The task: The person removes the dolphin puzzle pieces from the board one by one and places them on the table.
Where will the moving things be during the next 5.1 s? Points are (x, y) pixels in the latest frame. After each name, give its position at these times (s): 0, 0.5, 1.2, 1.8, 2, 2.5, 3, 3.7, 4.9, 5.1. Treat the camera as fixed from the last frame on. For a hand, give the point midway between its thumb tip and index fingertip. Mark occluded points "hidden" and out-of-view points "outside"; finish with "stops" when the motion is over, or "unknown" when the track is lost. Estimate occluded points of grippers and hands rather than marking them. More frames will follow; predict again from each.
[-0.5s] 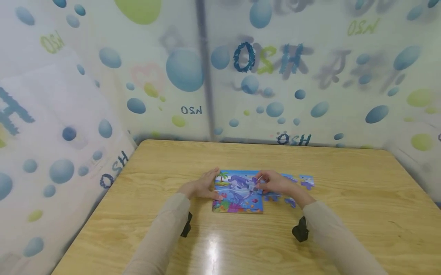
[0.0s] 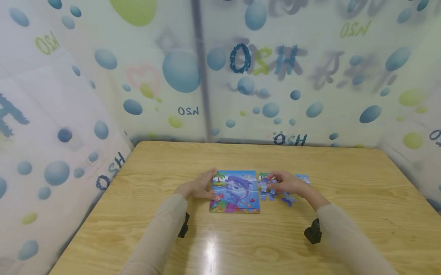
blue puzzle piece with dolphin body: (268, 187) (288, 187) (306, 192) (309, 197) stops
right hand: (263, 183) (280, 186) (300, 191) (308, 194) (308, 193) (276, 183) (235, 188) (216, 197) stops

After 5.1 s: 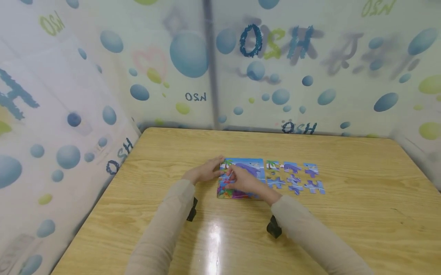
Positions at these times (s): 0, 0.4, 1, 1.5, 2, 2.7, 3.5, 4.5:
corner puzzle piece with green and orange coral: (225, 189) (230, 188) (258, 189) (278, 200) stops
right hand: (222, 183) (224, 179) (253, 180) (275, 190) (278, 195) (243, 186) (234, 188) (236, 186)

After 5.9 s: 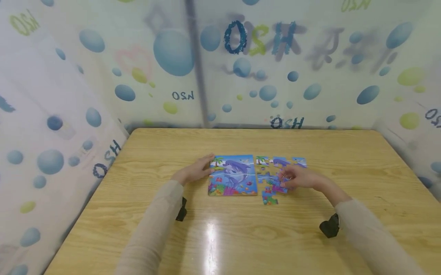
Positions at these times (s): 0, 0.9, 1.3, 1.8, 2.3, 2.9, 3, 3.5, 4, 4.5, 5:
puzzle piece with pink coral: (279, 187) (291, 199) (290, 198) stops
blue corner puzzle piece with red fish: (249, 189) (249, 189) (249, 189) (249, 189) (249, 189) (250, 189) (250, 189) (249, 186) (249, 185) (272, 185) (304, 192)
right hand: (276, 182) (288, 193) (288, 192) (279, 183) (244, 179) (240, 184) (240, 184) (239, 181) (241, 181) (267, 179) (298, 185)

